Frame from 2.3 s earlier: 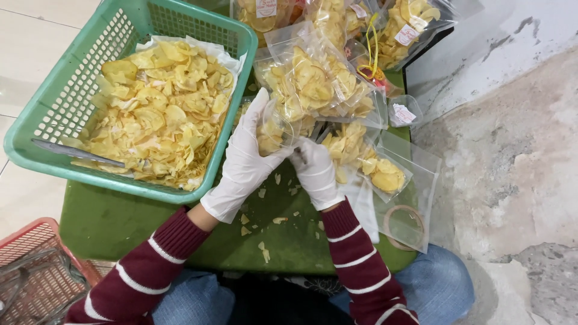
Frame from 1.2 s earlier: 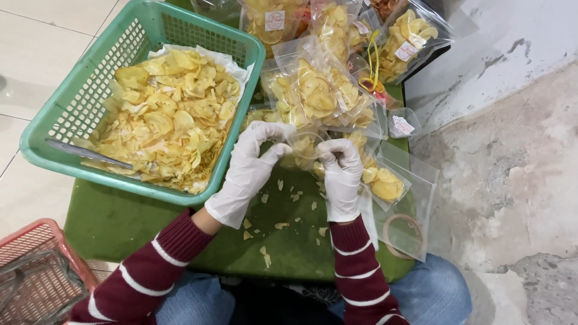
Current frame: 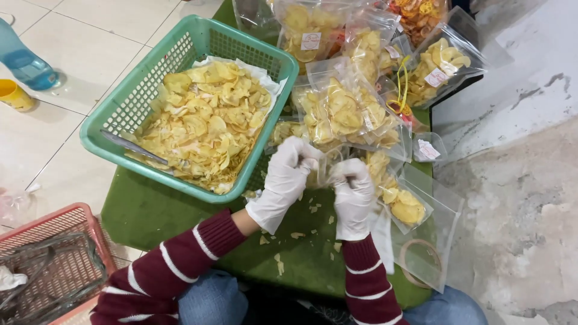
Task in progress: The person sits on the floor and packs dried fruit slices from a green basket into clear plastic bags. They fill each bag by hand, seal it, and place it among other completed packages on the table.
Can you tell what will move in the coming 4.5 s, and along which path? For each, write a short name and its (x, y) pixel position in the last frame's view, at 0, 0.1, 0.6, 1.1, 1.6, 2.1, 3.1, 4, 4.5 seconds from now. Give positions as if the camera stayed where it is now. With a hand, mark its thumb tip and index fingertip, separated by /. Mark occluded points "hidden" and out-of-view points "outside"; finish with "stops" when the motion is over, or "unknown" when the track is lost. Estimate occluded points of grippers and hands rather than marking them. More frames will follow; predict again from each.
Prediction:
clear plastic bag with dried slices: (321, 172) (319, 176) (320, 188) (312, 181) (308, 184) (310, 183) (315, 188) (309, 185) (309, 184)
left hand: (317, 160)/(318, 158) (319, 162)/(319, 162) (328, 173)/(328, 167) (223, 165)/(220, 141) (222, 191)/(219, 153) (232, 128)/(235, 118) (338, 150)/(314, 123) (228, 155)/(231, 133) (241, 164)/(241, 136)
right hand: (333, 165)/(338, 172) (323, 167)/(330, 173) (322, 173)/(328, 180) (325, 173)/(330, 175) (324, 173)/(329, 170) (325, 172)/(329, 165) (318, 179)/(325, 183) stops

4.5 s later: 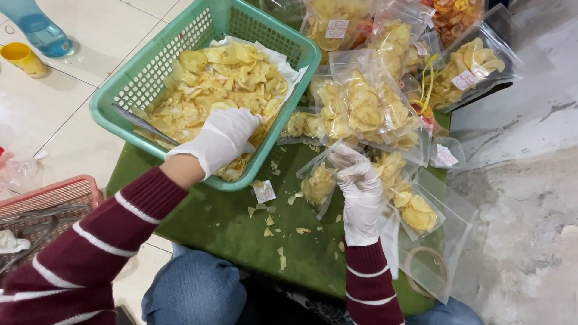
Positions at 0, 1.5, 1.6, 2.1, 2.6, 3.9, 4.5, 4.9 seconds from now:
clear plastic bag with dried slices: (322, 179) (336, 182) (333, 186) (361, 144) (348, 154) (321, 158) (332, 160) (331, 159)
left hand: (251, 151)/(254, 121) (343, 155)/(339, 117) (335, 166)/(334, 151) (345, 129)/(341, 127) (343, 140)/(338, 136) (233, 124)/(238, 118) (359, 118)/(383, 122) (349, 125)/(370, 123)
right hand: (336, 172)/(341, 175) (357, 173)/(356, 172) (362, 171)/(357, 169) (396, 133)/(400, 150) (373, 141)/(380, 155) (353, 153)/(352, 159) (356, 163)/(358, 165) (356, 160)/(358, 162)

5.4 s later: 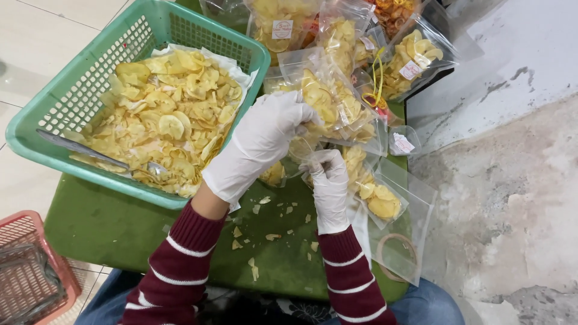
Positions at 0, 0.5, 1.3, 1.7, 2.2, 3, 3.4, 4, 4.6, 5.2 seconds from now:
clear plastic bag with dried slices: (291, 159) (295, 158) (304, 157) (310, 178) (309, 180) (292, 163) (289, 162) stops
left hand: (307, 134)/(313, 128) (301, 144)/(297, 142) (308, 146)/(305, 139) (323, 164)/(318, 156) (321, 163)/(315, 153) (209, 132)/(204, 124) (199, 124)/(200, 113) (215, 165)/(213, 130) (208, 154)/(208, 137) (192, 162)/(192, 142)
right hand: (311, 153)/(312, 160) (313, 154)/(313, 160) (333, 153)/(328, 163) (331, 153)/(331, 161) (318, 154)/(322, 161) (322, 159)/(322, 162) (318, 157)/(317, 164) stops

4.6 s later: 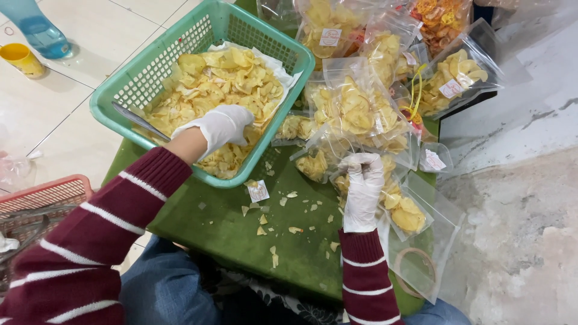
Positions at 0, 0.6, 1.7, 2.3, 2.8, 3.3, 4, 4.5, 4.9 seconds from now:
clear plastic bag with dried slices: (322, 156) (321, 154) (322, 155) (328, 155) (327, 158) (340, 149) (328, 154) (329, 164) (325, 159)
handful of yellow dried slices: hidden hidden (235, 111) (340, 138) (343, 139) hidden hidden hidden hidden
left hand: (244, 144)/(245, 128) (229, 148)/(231, 130) (238, 126)/(238, 107) (358, 136)/(346, 122) (343, 124)/(341, 114) (348, 173)/(320, 174) (316, 194)/(315, 200) (338, 130)/(335, 134) (271, 107)/(270, 107)

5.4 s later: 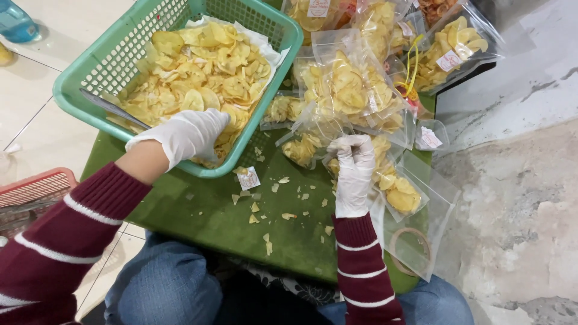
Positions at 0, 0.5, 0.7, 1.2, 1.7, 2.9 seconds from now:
handful of yellow dried slices: hidden hidden hidden (284, 83) (336, 127) hidden
left hand: (217, 169)/(220, 129) (221, 152)/(238, 106) (222, 142)/(232, 122) (275, 82)/(283, 91) (331, 117)/(331, 115) (275, 77)/(281, 61)

